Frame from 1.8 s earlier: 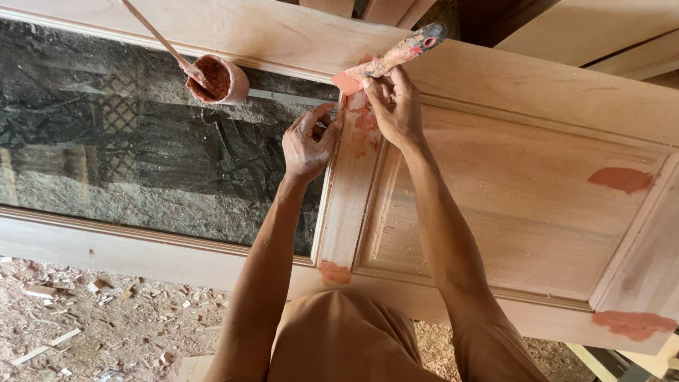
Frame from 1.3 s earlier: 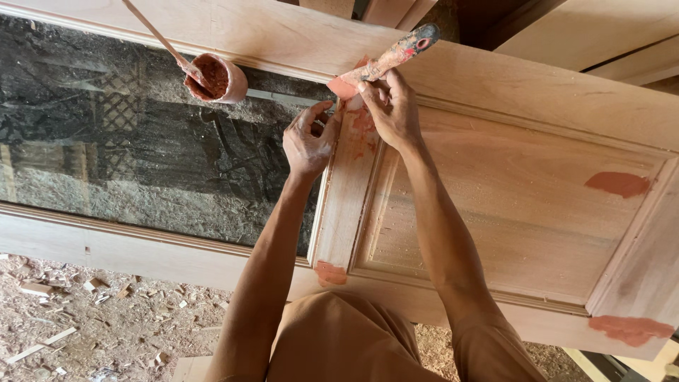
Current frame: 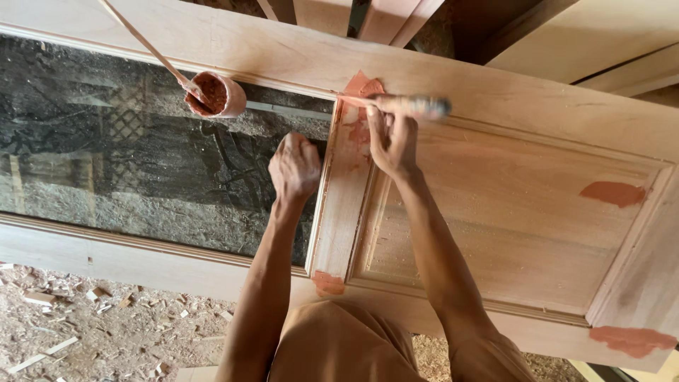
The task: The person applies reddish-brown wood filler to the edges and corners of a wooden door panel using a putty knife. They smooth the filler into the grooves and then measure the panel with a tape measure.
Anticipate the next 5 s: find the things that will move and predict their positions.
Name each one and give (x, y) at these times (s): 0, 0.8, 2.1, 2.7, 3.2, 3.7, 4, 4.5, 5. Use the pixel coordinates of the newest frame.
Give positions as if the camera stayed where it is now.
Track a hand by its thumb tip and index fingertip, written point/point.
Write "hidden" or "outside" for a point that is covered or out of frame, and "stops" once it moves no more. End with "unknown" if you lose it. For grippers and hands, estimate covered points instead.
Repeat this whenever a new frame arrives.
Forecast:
putty knife with filler-stained handle: (393, 104) (352, 143) (343, 152) (327, 169) (308, 151) (316, 152) stops
left hand: (301, 141)/(305, 148) (289, 131)/(281, 121) (294, 127)/(291, 124) (294, 129)/(293, 129) (306, 128)/(309, 138) (314, 130)/(311, 142) stops
right hand: (372, 103)/(370, 95) (353, 118)/(351, 120) (346, 132)/(343, 135) (314, 153)/(328, 147) (321, 161)/(316, 145) (310, 171)/(326, 146) stops

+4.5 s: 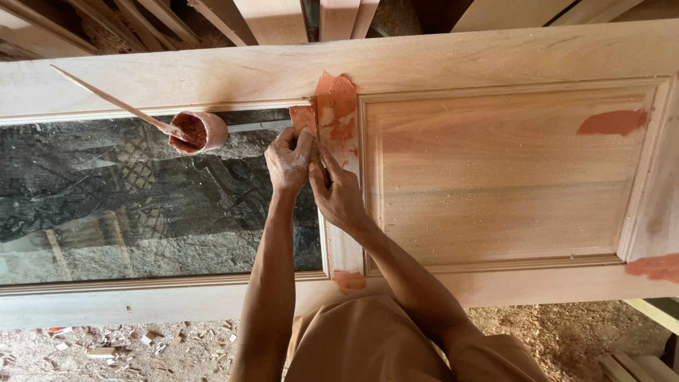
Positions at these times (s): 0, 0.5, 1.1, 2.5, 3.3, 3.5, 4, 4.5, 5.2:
left hand: (306, 131)/(306, 143) (307, 132)/(306, 143) (305, 142)/(310, 155) (302, 138)/(303, 151) (303, 133)/(303, 145) (304, 139)/(302, 152) (303, 135)/(309, 148) (302, 125)/(311, 136) (304, 119)/(310, 129)
right hand: (312, 168)/(320, 141) (311, 168)/(319, 140) (319, 180)/(318, 156) (307, 184)/(313, 152) (307, 177)/(313, 145) (309, 181)/(313, 152) (309, 162)/(310, 136) (319, 144)/(305, 147) (320, 140)/(307, 147)

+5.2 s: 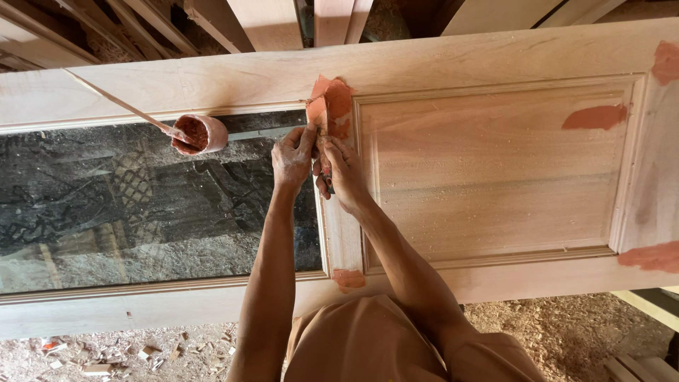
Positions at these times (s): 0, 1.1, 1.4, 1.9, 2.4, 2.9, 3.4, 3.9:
putty knife with filler-stained handle: (321, 145) (363, 66) (316, 58) (334, 36) (318, 7) (314, 28) (323, 42) (412, 224)
left hand: (313, 123)/(318, 133) (301, 204)/(299, 203) (303, 205)/(301, 201) (308, 199)/(307, 195) (316, 188)/(314, 183) (320, 185)/(316, 182) (328, 202)/(326, 196) (301, 248)/(303, 238)
right hand: (328, 142)/(316, 150) (349, 65)/(343, 57) (305, 46)/(313, 58) (331, 37)/(338, 43) (303, 11)/(306, 12) (296, 21)/(294, 14) (293, 36)/(289, 21) (400, 208)/(377, 199)

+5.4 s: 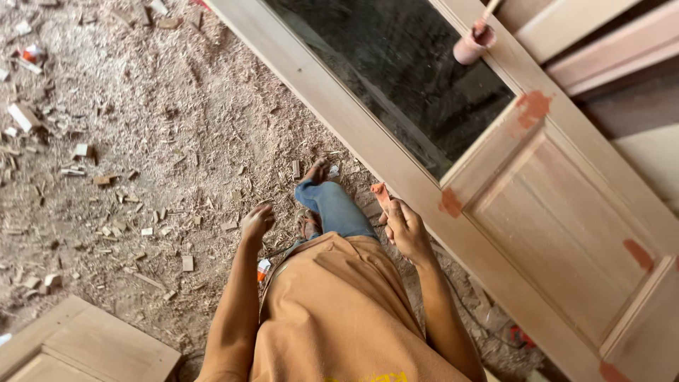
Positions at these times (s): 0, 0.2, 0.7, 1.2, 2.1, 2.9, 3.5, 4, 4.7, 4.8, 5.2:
putty knife with filler-stained handle: (390, 210) (350, 186) (303, 152) (296, 148) (317, 152) (334, 159) (323, 152) (321, 151) (305, 177) (299, 185) (278, 197)
left hand: (270, 204)/(272, 205) (281, 184)/(286, 182) (306, 175)/(309, 168) (277, 139)/(286, 138) (287, 126)/(285, 135) (281, 121)/(287, 125) (279, 121)/(284, 129) (276, 120)/(279, 129) (266, 116)/(273, 127) (262, 114)/(269, 125) (249, 125)/(245, 125)
right hand: (393, 204)/(383, 212) (351, 180)/(342, 181) (300, 150)/(298, 134) (297, 149)/(297, 133) (322, 157)/(321, 138) (337, 163)/(331, 156) (322, 148)/(325, 140) (320, 158)/(315, 151) (299, 175)/(299, 176) (291, 176)/(291, 175) (294, 195)/(276, 189)

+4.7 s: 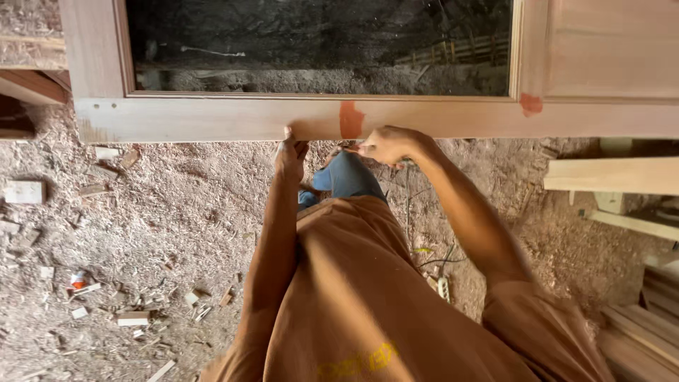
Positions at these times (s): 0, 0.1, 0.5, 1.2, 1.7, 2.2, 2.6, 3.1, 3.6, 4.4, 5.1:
putty knife with filler-stained handle: (373, 152) (378, 165) (372, 192) (349, 192) (348, 195) (345, 191) (325, 186) (329, 187) (337, 191) (385, 199) (248, 187)
left hand: (287, 127)/(298, 127) (282, 128)/(294, 129) (286, 151)/(282, 153) (291, 160)/(334, 144) (284, 158)/(332, 145) (282, 159)/(329, 139) (281, 158)/(330, 136) (283, 157)/(331, 137) (281, 156)/(329, 136) (170, 166)/(144, 178) (201, 238)/(202, 234)
right hand: (368, 156)/(367, 155) (366, 165)/(362, 162) (382, 178)/(364, 188) (351, 191)/(360, 184) (350, 191)/(359, 189) (346, 189)/(350, 181) (329, 178)/(336, 172) (336, 184)/(332, 178) (343, 187)/(342, 175) (398, 189)/(380, 192) (243, 176)/(247, 196)

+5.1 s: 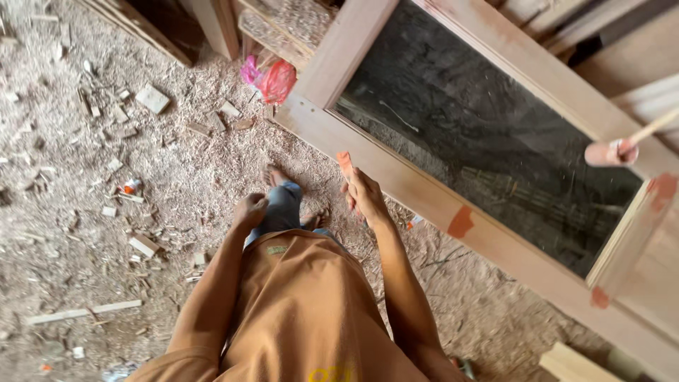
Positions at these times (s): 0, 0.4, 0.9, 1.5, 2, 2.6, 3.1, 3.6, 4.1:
putty knife with filler-stained handle: (351, 180) (330, 147) (328, 132) (329, 128) (344, 157) (349, 144) (354, 142) (356, 138) (361, 131)
left hand: (267, 198)/(265, 195) (309, 171)/(309, 169) (324, 172)/(324, 168) (329, 176)/(324, 169) (339, 173)/(306, 162) (339, 177)/(311, 161) (341, 177)/(313, 159) (340, 178)/(316, 160) (342, 176)/(320, 156)
right hand: (355, 171)/(344, 186) (321, 145)/(319, 134) (331, 125)/(310, 132) (326, 125)/(326, 121) (325, 149)/(333, 153) (336, 139)/(338, 138) (349, 141)/(351, 145) (335, 135)/(343, 140) (339, 127)/(348, 129)

